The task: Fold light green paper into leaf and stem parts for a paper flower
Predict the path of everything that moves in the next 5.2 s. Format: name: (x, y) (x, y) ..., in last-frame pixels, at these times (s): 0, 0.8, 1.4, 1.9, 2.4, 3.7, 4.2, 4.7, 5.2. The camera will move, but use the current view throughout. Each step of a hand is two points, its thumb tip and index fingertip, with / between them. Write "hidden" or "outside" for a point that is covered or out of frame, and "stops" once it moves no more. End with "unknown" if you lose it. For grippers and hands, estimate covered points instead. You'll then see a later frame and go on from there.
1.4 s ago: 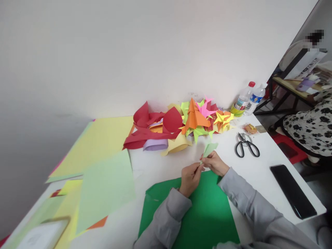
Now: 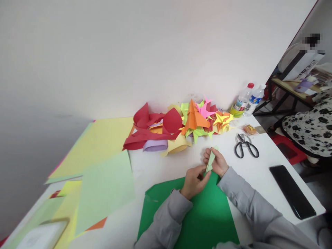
folded light green paper leaf: (211, 161) (210, 162) (206, 155) (207, 153) (207, 156) (208, 149) (209, 149) stops
left hand: (210, 172)/(208, 176) (208, 172)/(206, 177) (203, 168)/(203, 175) (204, 168)/(204, 174) (206, 168)/(207, 175) (204, 168)/(206, 178) (203, 168)/(205, 177) (205, 169)/(205, 177) (207, 170)/(205, 178)
right hand: (212, 149)/(213, 154) (212, 153)/(213, 156) (202, 161)/(200, 154) (204, 159)/(201, 154) (204, 159)/(203, 157) (203, 159)/(203, 157) (205, 155)/(207, 154) (208, 152)/(209, 151) (208, 152)/(210, 151)

